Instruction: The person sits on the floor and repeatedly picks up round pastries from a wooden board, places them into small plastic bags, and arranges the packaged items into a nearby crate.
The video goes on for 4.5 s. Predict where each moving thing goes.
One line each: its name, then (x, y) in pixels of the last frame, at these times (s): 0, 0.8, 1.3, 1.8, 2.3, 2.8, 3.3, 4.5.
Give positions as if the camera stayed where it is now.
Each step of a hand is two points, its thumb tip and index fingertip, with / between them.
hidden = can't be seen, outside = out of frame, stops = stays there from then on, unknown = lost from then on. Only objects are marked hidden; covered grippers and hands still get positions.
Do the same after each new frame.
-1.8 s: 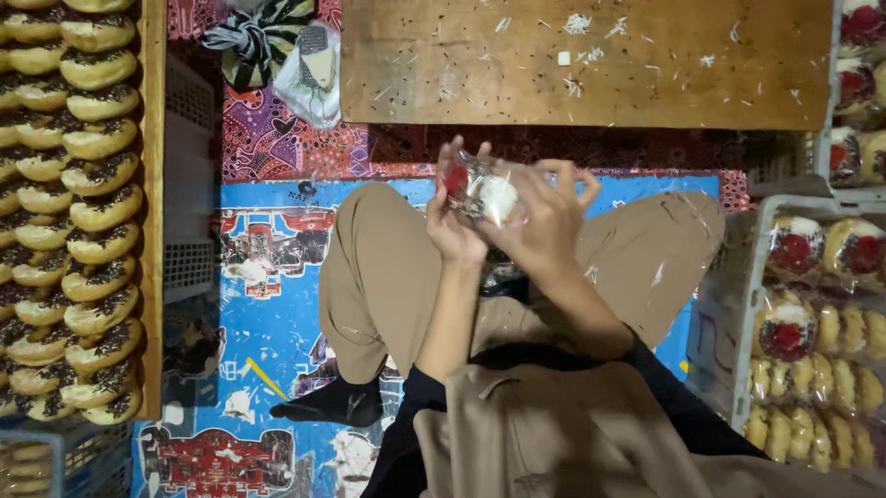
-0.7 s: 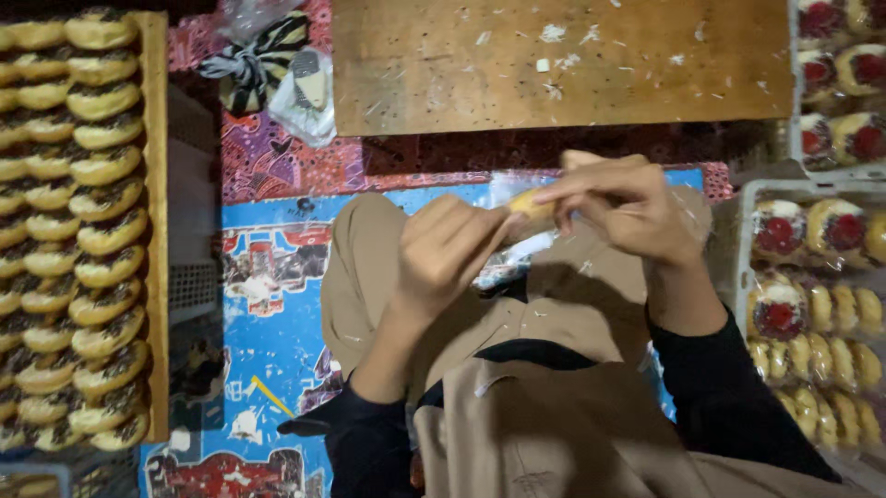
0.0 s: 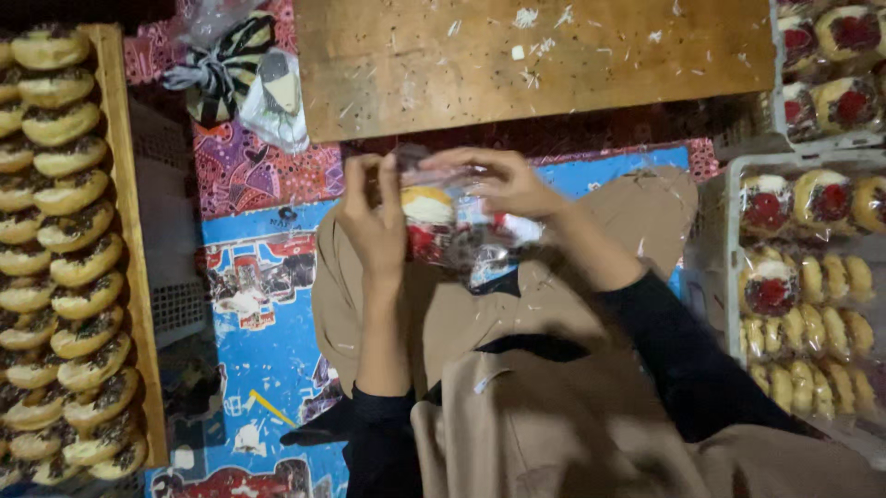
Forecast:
sprinkle-topped donut: (428, 221) (418, 186) stops
sprinkle-topped donut: hidden hidden hidden outside (472, 158) (509, 128) (495, 166) (534, 189)
clear plastic bag with red logo: (426, 228) (417, 187) stops
clear plastic bag with red logo: hidden (497, 223) (468, 127) (402, 160) (436, 149) (424, 164) (443, 165) (525, 200)
left hand: (388, 164)/(385, 169) (454, 186)/(441, 166) (451, 113)/(444, 103) (354, 155)/(383, 134) (413, 164)/(422, 131) (380, 177)/(413, 143) (407, 184)/(417, 143) (518, 217)/(508, 211)
right hand: (490, 208)/(462, 170) (503, 217)/(501, 213) (508, 163)/(495, 153) outside (477, 181)/(500, 132) (505, 155)/(540, 116) (493, 192)/(519, 149) (547, 209)/(537, 191)

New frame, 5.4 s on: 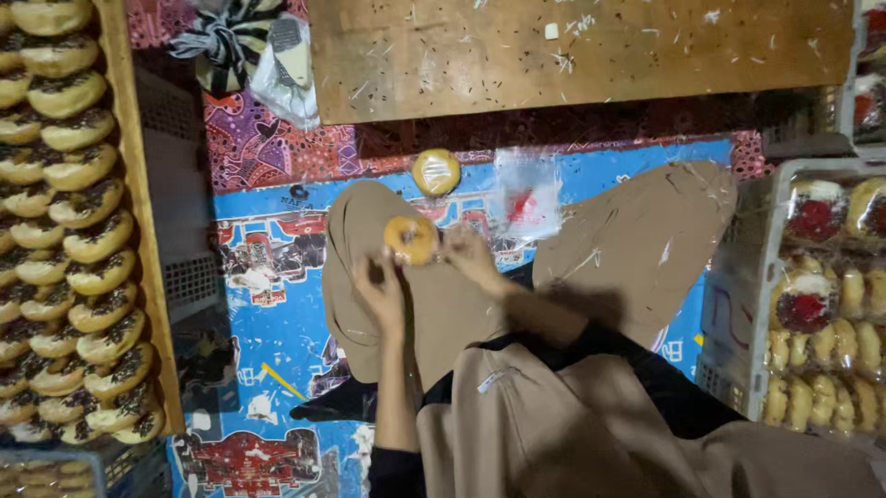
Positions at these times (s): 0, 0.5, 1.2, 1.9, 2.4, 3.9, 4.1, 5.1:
sprinkle-topped donut: (436, 172) (551, 221) (742, 302) (853, 296) (875, 304) stops
sprinkle-topped donut: (410, 238) (439, 167) (718, 277) hidden hidden hidden hidden hidden
sprinkle-topped donut: hidden hidden hidden hidden hidden outside (522, 100) (476, 174)
clear plastic bag with red logo: (436, 172) (544, 215) (774, 306) (864, 298) hidden hidden hidden hidden
clear plastic bag with red logo: (410, 238) (439, 167) (718, 277) hidden hidden hidden hidden hidden
clear plastic bag with red logo: hidden hidden hidden hidden (508, 187) (383, 150) (423, 129) (471, 162)
left hand: (384, 240)/(375, 250) (429, 152)/(411, 144) (636, 241)/(656, 233) (447, 198)/(474, 198) (380, 239)/(401, 228) (341, 150)/(360, 133) (377, 137)/(401, 107) (442, 171)/(430, 145)
right hand: (436, 241)/(441, 241) (529, 182)/(525, 184) (711, 318)/(737, 280) (852, 286)/(865, 297) (516, 175)/(515, 165) outside (529, 139)/(543, 87) (486, 173)/(485, 157)

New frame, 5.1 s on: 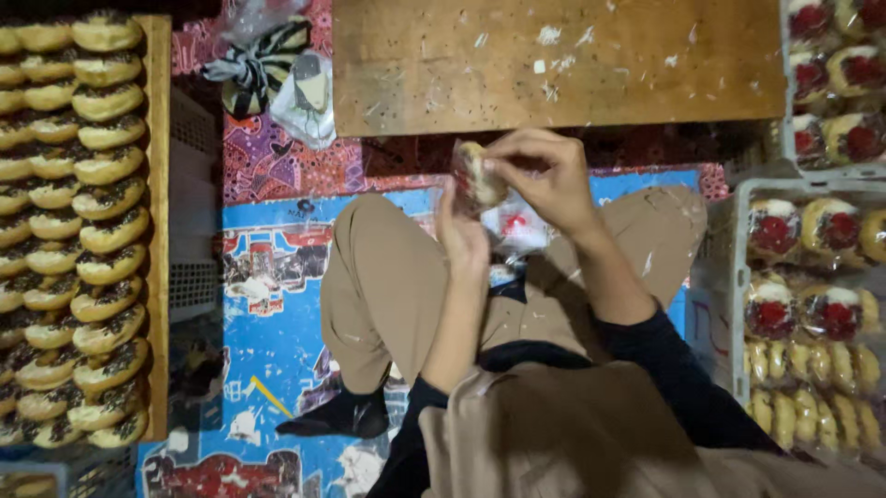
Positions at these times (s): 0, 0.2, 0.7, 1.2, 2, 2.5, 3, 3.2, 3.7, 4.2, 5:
sprinkle-topped donut: (478, 177) (521, 223) (507, 195) (413, 221) (440, 193) stops
sprinkle-topped donut: hidden hidden hidden hidden hidden hidden hidden (562, 84) (470, 164) (490, 212) (448, 214)
clear plastic bag with red logo: (471, 177) (521, 223) (514, 191) (413, 221) (442, 191) stops
clear plastic bag with red logo: hidden hidden hidden hidden (515, 198) (495, 84) (415, 126) (443, 111) (452, 157) (483, 200) (448, 214)
left hand: (445, 186)/(434, 163) (486, 182)/(490, 171) (503, 215)/(501, 199) (374, 200)/(376, 201) (516, 203)/(492, 188) (449, 103)/(463, 96) (364, 143)/(390, 132) (397, 137)/(423, 120) (441, 166)/(450, 128) (462, 179)/(468, 165) (430, 193)/(424, 185)
right hand: (487, 174)/(486, 160) (515, 195)/(505, 175) (555, 196)/(554, 176) (438, 201)/(439, 203) (528, 229)/(526, 225) (570, 141)/(547, 95) unknown

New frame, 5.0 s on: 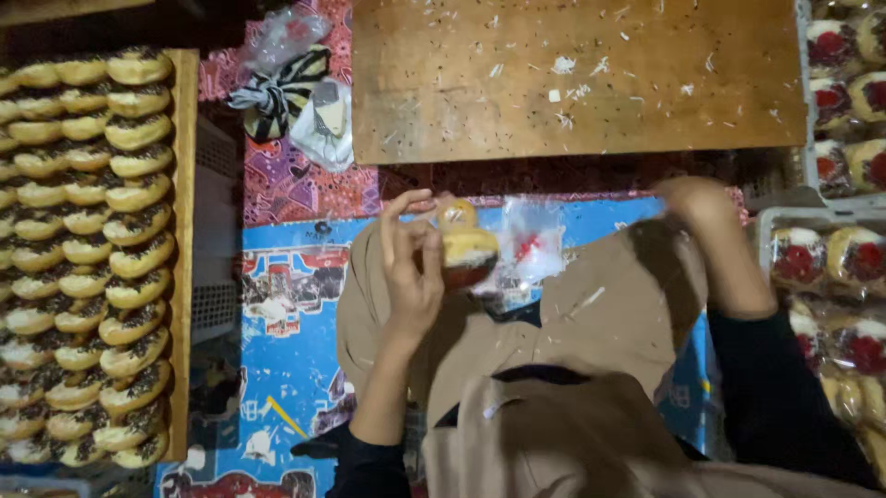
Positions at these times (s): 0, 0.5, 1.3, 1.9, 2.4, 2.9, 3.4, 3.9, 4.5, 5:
sprinkle-topped donut: (467, 256) (439, 285) (456, 211) stops
sprinkle-topped donut: hidden hidden hidden hidden hidden (523, 167) (509, 211) (521, 200) (547, 216) (471, 241)
clear plastic bag with red logo: (467, 256) (439, 287) (456, 213) stops
clear plastic bag with red logo: hidden hidden (534, 220) (598, 80) (466, 117) (487, 148) (483, 205) (515, 204) (543, 224) (471, 241)
left hand: (447, 228)/(442, 220) (413, 299)/(409, 306) (531, 231)/(519, 220) (539, 102)/(548, 77) (426, 123)/(440, 118) (474, 166)/(476, 129) (504, 232)/(477, 142) (483, 207)/(475, 180) (520, 234)/(508, 231) (433, 190)/(435, 187)
right hand: (584, 208)/(578, 161) (470, 304)/(476, 315) (557, 251)/(546, 241) (608, 143)/(591, 113) unknown

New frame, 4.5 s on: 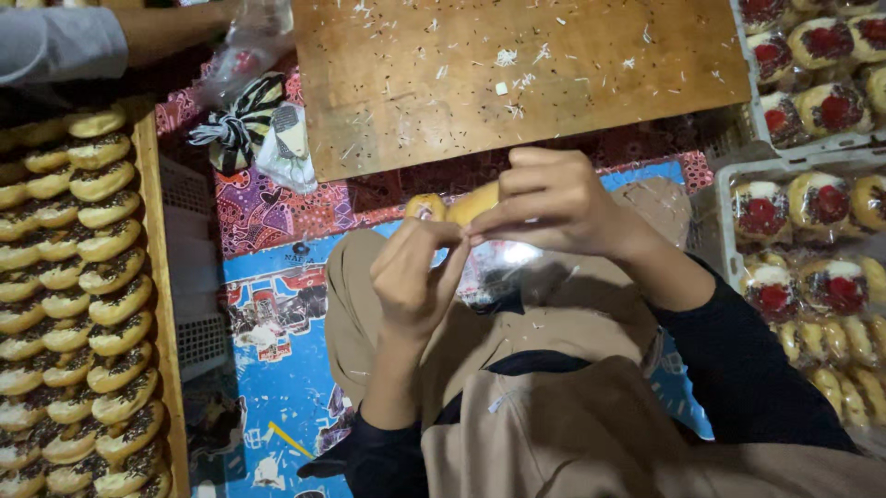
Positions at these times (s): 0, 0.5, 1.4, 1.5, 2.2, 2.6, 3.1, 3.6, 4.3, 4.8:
sprinkle-topped donut: (475, 206) (429, 241) (408, 289) (415, 302) (423, 219) stops
sprinkle-topped donut: hidden hidden hidden hidden hidden hidden hidden outside (533, 154) (508, 158)
clear plastic bag with red logo: (472, 214) (429, 241) (408, 289) (415, 302) (423, 219) stops
clear plastic bag with red logo: hidden hidden hidden hidden hidden (501, 227) (614, 197) (412, 158) (472, 153) (454, 157)
left hand: (469, 227)/(456, 226) (384, 197)/(386, 194) (386, 293)/(379, 306) (395, 310)/(391, 323) (490, 214)/(478, 198) (474, 239)/(473, 234) (616, 220)/(626, 185) (374, 138)/(383, 132) (441, 149)/(453, 136) (429, 171)/(413, 128)
right hand: (490, 245)/(481, 226) (511, 208)/(494, 172) (437, 279)/(438, 289) (442, 298)/(447, 311) (507, 232)/(509, 232) (502, 238)/(500, 233) (595, 202)/(598, 178) outside (534, 180)/(571, 135) (505, 182)/(544, 135)

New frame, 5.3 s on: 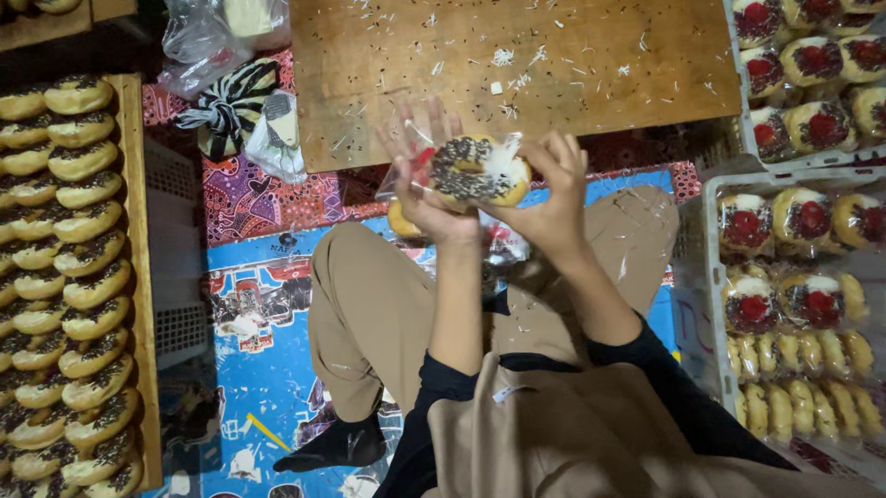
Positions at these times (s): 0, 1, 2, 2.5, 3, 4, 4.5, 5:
sprinkle-topped donut: (406, 219) (406, 219) (406, 219) (406, 219) (424, 219) hidden hidden hidden
sprinkle-topped donut: (480, 172) (475, 191) (408, 251) (397, 298) (528, 271) (855, 317) (872, 294) (872, 294)
clear plastic bag with red logo: (406, 219) (406, 219) (406, 219) (406, 219) (424, 219) hidden hidden hidden
clear plastic bag with red logo: (436, 163) (467, 190) (408, 251) (397, 298) (528, 271) (855, 317) (872, 294) (872, 294)
left hand: (410, 166)/(384, 117) (453, 192)/(447, 175) (387, 246)/(381, 236) (377, 315)/(377, 326) (420, 258)/(424, 196) (725, 289)/(721, 240) (400, 211)/(374, 183) (444, 233)/(442, 184)
right hand: (469, 203)/(507, 149) (492, 188)/(494, 171) (535, 200)/(529, 166) (417, 301)/(426, 303) (518, 291)/(532, 252) (870, 316)/(869, 320) unknown

